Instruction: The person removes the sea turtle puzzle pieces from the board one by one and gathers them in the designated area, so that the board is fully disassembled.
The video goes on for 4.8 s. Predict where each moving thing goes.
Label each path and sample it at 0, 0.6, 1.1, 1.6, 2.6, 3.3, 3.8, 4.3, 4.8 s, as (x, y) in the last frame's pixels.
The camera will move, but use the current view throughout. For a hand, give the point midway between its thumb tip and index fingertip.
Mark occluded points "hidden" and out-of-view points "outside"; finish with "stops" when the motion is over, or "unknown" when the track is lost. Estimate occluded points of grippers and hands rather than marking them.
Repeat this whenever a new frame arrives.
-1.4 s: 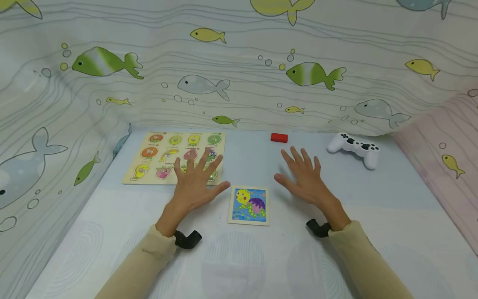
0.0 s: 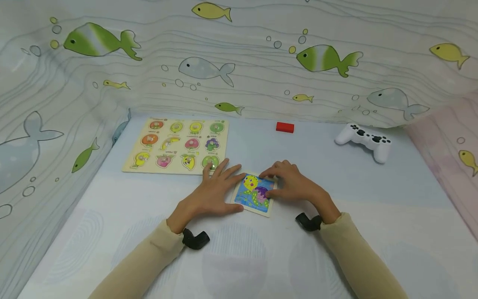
yellow and blue corner puzzle piece: (249, 181) (255, 177) (256, 177) (255, 178) (255, 178) (255, 177) (255, 177) (255, 177) (256, 173)
right hand: (258, 188) (265, 185) (259, 179) (254, 177) (254, 178) (254, 178) (251, 176) (251, 176) (254, 174)

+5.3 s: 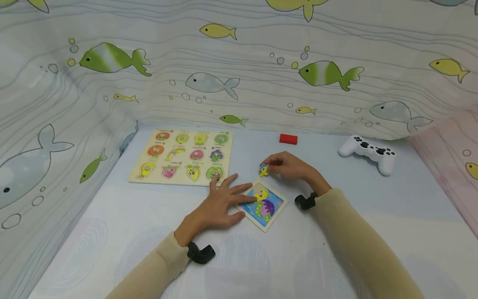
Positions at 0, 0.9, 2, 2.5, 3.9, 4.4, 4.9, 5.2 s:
yellow and blue corner puzzle piece: (264, 169) (263, 166) (264, 156) stops
right hand: (261, 168) (258, 167) (259, 156) (259, 153) (265, 191) (262, 192) stops

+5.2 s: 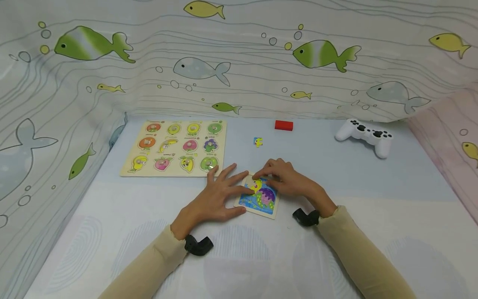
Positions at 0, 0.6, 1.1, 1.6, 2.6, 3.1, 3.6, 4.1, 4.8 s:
blue and yellow edge puzzle piece: (261, 184) (260, 184) (260, 184) (260, 184) (261, 184) (261, 183) (262, 183) (262, 180) (271, 162)
right hand: (256, 182) (256, 183) (256, 183) (257, 183) (257, 183) (257, 181) (260, 183) (260, 179) (272, 161)

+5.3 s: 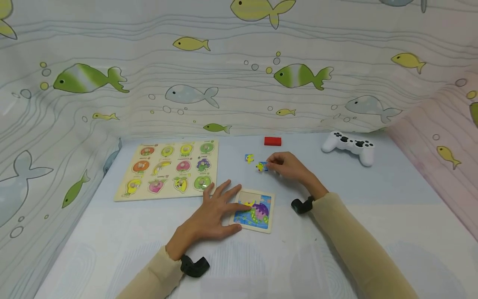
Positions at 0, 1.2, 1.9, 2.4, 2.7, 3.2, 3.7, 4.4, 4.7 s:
blue and yellow edge puzzle piece: (262, 167) (262, 156) stops
right hand: (262, 166) (261, 154) (260, 157) (260, 157) (260, 157) (260, 156) (263, 155) (260, 187) (259, 198)

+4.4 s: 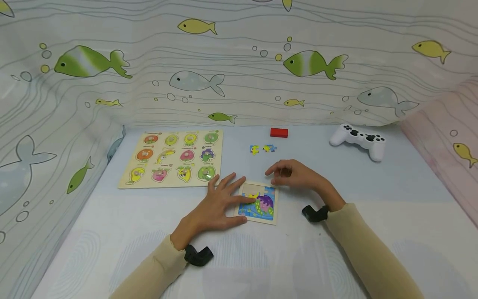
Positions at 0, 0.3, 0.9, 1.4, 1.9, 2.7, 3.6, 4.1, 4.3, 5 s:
blue and purple corner puzzle piece: (270, 192) (270, 192) (269, 192) (269, 192) (269, 192) (270, 191) (269, 190) (270, 189) (271, 188) (277, 180)
right hand: (265, 180) (264, 192) (264, 197) (264, 198) (264, 198) (264, 193) (264, 193) (265, 192) (266, 189) (272, 182)

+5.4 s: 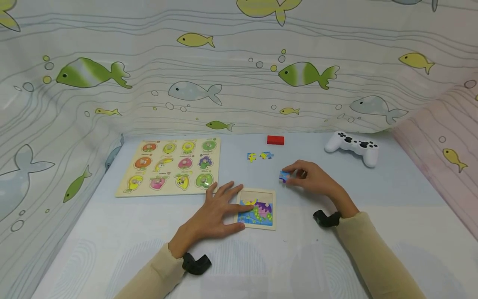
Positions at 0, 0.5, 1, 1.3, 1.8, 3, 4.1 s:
blue and purple corner puzzle piece: (285, 176) (292, 165) (290, 158) (288, 157) (285, 154) (283, 152) hidden
right hand: (281, 177) (290, 166) (287, 159) (285, 157) (281, 155) (281, 152) (255, 153)

